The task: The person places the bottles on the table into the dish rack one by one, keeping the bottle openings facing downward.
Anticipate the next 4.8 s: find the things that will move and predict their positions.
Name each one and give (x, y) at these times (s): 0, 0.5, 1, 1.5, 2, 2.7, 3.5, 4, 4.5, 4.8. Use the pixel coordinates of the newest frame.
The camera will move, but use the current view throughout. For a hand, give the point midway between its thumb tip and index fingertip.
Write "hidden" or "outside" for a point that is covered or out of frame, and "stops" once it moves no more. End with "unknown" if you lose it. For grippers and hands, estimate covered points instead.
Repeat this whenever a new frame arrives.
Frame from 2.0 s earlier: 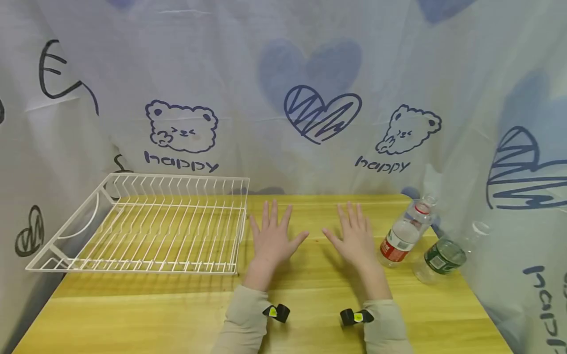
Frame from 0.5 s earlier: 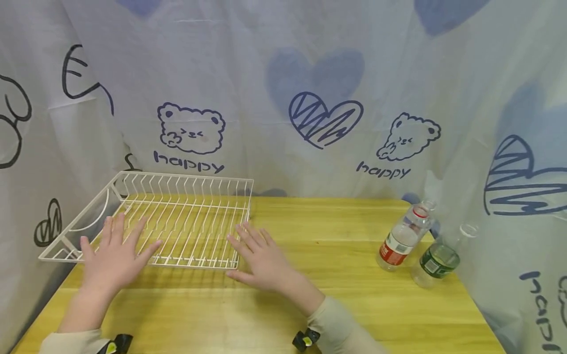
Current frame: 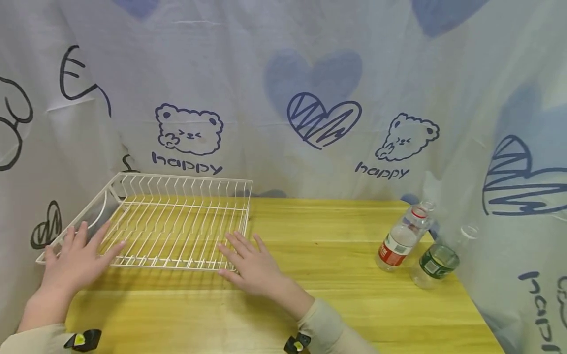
white wire dish rack: (165, 223) (175, 225) (193, 226) (213, 228) (228, 229) (253, 227) (275, 228) stops
left hand: (123, 227) (116, 230) (128, 233) (150, 240) (171, 243) (193, 239) (219, 239) unknown
right hand: (221, 251) (232, 251) (252, 252) (275, 249) (297, 246) (325, 246) (353, 247) (358, 247) (394, 245) (432, 242)

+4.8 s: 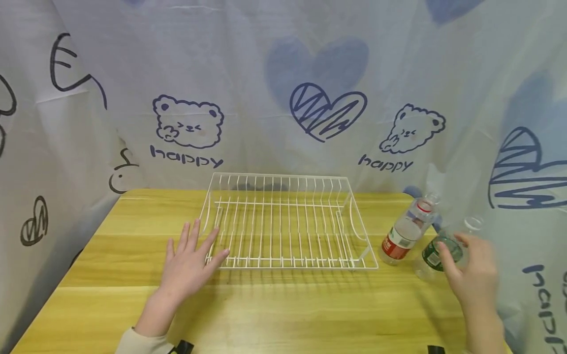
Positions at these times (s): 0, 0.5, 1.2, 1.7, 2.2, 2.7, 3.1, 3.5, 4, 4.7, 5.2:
clear bottle with green label: (443, 251) (443, 251) (443, 251) (445, 256) (432, 249) (407, 233) (375, 217) (354, 215) (332, 210) (302, 206) (292, 208)
right hand: (438, 237) (461, 232) (445, 237) (445, 246) (430, 239) (402, 225) (365, 212) (344, 211) (326, 211) (303, 212) (297, 216)

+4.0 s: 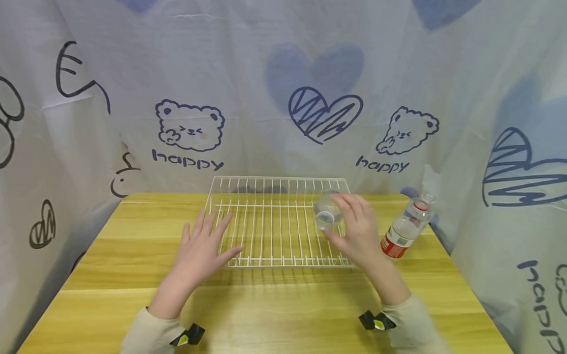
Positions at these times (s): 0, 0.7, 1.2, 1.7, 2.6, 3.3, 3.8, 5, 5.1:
clear bottle with green label: (328, 209) (300, 207) (290, 209) (286, 211) (262, 198) (266, 197) (265, 198) (252, 177) (251, 176)
left hand: (238, 227) (276, 207) (280, 205) (278, 204) (252, 194) (256, 193) (257, 193) (217, 228) (216, 228)
right hand: (323, 211) (301, 213) (296, 216) (291, 218) (311, 208) (275, 195) (269, 200) (258, 184) (257, 182)

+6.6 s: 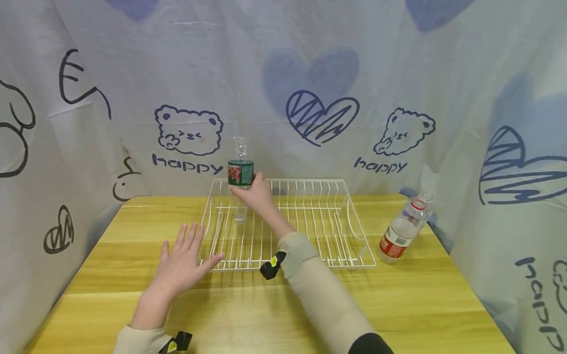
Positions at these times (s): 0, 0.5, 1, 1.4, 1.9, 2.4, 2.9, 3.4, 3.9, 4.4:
clear bottle with green label: (241, 178) (239, 181) (238, 187) stops
right hand: (242, 182) (240, 185) (236, 194) (242, 191) (242, 190) (243, 180) (249, 175) (274, 178) (316, 189) (366, 200)

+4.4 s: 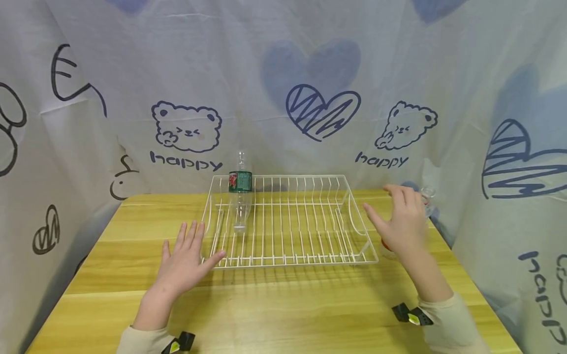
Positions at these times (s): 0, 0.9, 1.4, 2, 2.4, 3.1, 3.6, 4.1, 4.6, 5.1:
clear bottle with red and white label: (405, 226) (405, 226) (403, 226) (402, 225) (400, 220) (380, 198) (359, 196) (335, 198) (321, 205) (309, 206)
right hand: (369, 196) (409, 214) (404, 215) (400, 216) (397, 210) (375, 193) (349, 189) (330, 200) (320, 208) (313, 211)

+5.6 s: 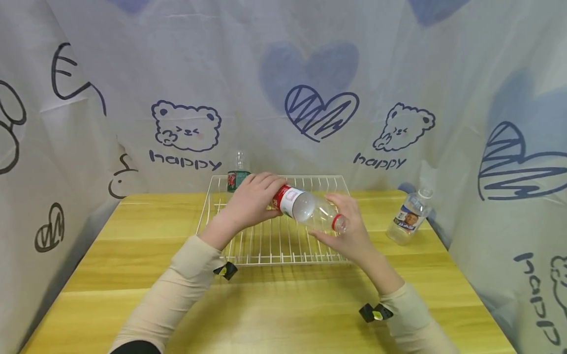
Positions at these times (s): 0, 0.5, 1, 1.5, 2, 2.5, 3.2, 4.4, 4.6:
clear bottle with red and white label: (300, 206) (284, 200) (295, 202) (296, 204) (294, 198) (289, 184) (288, 169) (275, 179) (274, 182)
left hand: (282, 198) (266, 191) (271, 194) (275, 196) (270, 191) (238, 200) (217, 222) stops
right hand: (314, 215) (326, 211) (305, 199) (296, 202) (293, 197) (291, 189) (287, 175) (273, 185) (272, 188)

